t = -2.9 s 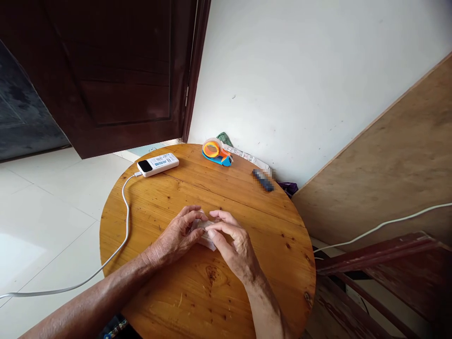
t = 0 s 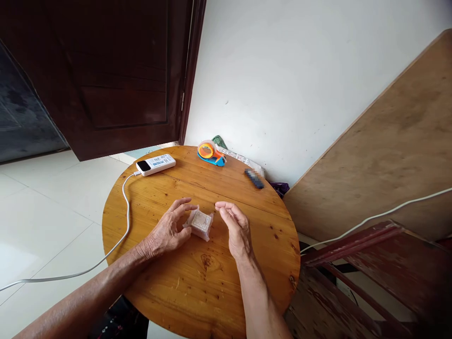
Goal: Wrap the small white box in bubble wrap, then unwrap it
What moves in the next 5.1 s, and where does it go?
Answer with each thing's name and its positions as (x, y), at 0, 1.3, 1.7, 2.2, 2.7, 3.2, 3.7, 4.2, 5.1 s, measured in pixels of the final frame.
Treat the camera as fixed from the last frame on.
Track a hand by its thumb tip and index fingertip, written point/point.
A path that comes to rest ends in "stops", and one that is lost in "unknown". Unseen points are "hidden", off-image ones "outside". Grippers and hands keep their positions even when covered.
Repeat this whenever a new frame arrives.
small white box: (201, 223) (200, 223) (199, 223) (202, 231) (202, 233) (195, 237) (186, 243) (192, 238) (190, 231)
pinkish bubble wrap sheet: (201, 223) (200, 223) (198, 222) (203, 228) (205, 228) (203, 225) (196, 232) (199, 228) (200, 224)
left hand: (188, 228)/(198, 210) (196, 229)/(194, 203) (195, 229)/(194, 202) (201, 239)/(199, 205) (200, 244)/(201, 204) (200, 237)/(200, 204) (194, 221)/(200, 209) (185, 207)/(195, 201) (192, 211)/(194, 202)
right hand: (221, 207)/(214, 206) (212, 215)/(208, 217) (205, 218)/(199, 218) (222, 210)/(216, 211) (223, 209)/(224, 198) (218, 207)/(217, 208) (211, 209)/(219, 203) (226, 212)/(226, 220) (223, 203)/(221, 209)

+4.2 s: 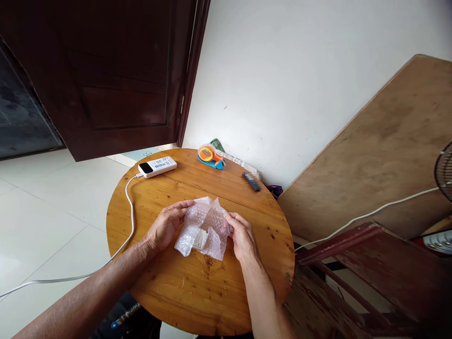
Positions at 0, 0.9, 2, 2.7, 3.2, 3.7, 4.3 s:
small white box: (196, 239) (193, 232) (202, 225) (202, 225) (202, 225) (247, 221) (251, 228)
left hand: (191, 210)/(198, 203) (197, 213)/(197, 204) (188, 201)/(188, 196) (207, 264)/(214, 234) (208, 278)/(209, 255) (219, 291)/(212, 257) (216, 291)/(215, 255)
right hand: (228, 214)/(228, 222) (225, 205)/(222, 211) (229, 204)/(229, 199) (209, 209)/(200, 206) (226, 232)/(218, 221) (245, 226)/(247, 213) (211, 232)/(205, 219)

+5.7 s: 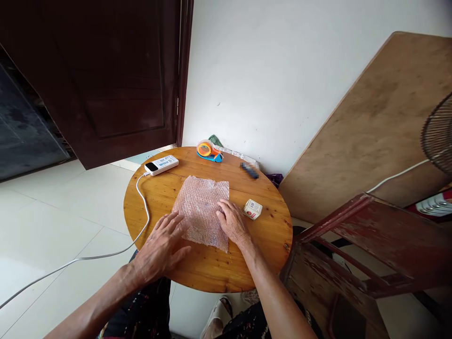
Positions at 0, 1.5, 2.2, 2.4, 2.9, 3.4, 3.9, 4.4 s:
small white box: (252, 209) (252, 209) (252, 209) (252, 209) (252, 209) (252, 209) (213, 197) (207, 209)
left hand: (187, 242)/(190, 225) (169, 240)/(173, 236) (170, 242)/(173, 240) (169, 242)/(172, 239) (212, 223)/(216, 209) (219, 238)/(217, 216) (216, 242)/(214, 218) (201, 249)/(204, 228)
right hand: (219, 211)/(216, 204) (217, 209)/(213, 202) (217, 210)/(213, 203) (218, 210)/(214, 203) (222, 210)/(214, 204) (250, 212)/(256, 201) (210, 199)/(213, 196) (207, 214)/(209, 201)

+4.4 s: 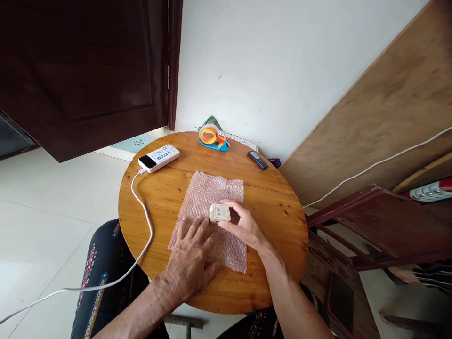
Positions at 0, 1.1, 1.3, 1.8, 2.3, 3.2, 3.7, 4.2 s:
small white box: (220, 213) (219, 216) (218, 215) (216, 216) (223, 214) (223, 226) (223, 227) hidden
pinkish bubble wrap sheet: (211, 218) (211, 215) (211, 217) (215, 218) (222, 209) stops
left hand: (218, 261)/(218, 236) (203, 261)/(210, 256) (195, 260)/(205, 254) (196, 251)/(202, 257) (204, 229)/(209, 234) (213, 215)/(217, 215) (217, 219)/(213, 222) (214, 212)/(211, 208)
right hand: (220, 220)/(221, 203) (219, 225)/(221, 207) (219, 227)/(220, 204) (218, 225)/(217, 208) (229, 253)/(229, 215) (229, 220)/(230, 225) (230, 220)/(232, 224) (221, 238)/(216, 237)

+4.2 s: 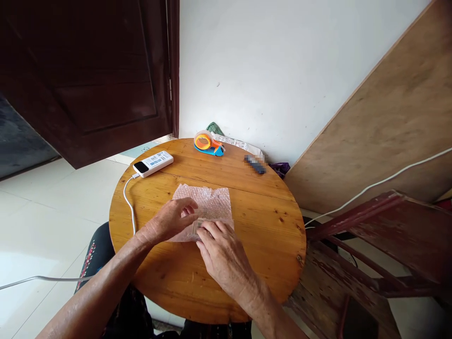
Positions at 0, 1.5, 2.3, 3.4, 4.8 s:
left hand: (196, 214)/(196, 210) (176, 222)/(168, 227) (193, 231)/(198, 238) (202, 231)/(206, 228) (199, 230)/(209, 216)
right hand: (201, 240)/(197, 240) (196, 233)/(195, 235) (217, 230)/(206, 228) (210, 219)/(210, 207) (212, 208)/(216, 203)

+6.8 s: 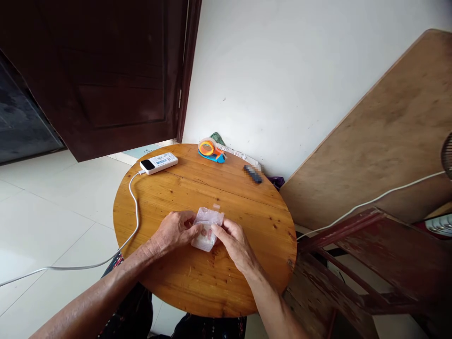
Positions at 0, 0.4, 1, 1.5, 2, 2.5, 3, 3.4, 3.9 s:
small white box: (204, 235) (206, 234) (205, 230) (207, 223) stops
pinkish bubble wrap sheet: (207, 229) (208, 229) (204, 227) (207, 221) stops
left hand: (201, 226)/(197, 230) (209, 233)/(210, 220) (207, 216)/(204, 210) (206, 226)/(207, 213) (202, 227)/(208, 212) (206, 226)/(209, 216) (205, 227)/(209, 216) (208, 228)/(209, 217) (198, 221)/(202, 214)
right hand: (212, 225)/(208, 228) (211, 220)/(208, 215) (211, 214)/(202, 216) (211, 204)/(205, 211) (213, 212)/(205, 210) (214, 226)/(206, 222) (216, 220)/(209, 219) (218, 221)/(212, 223) (217, 226)/(212, 216)

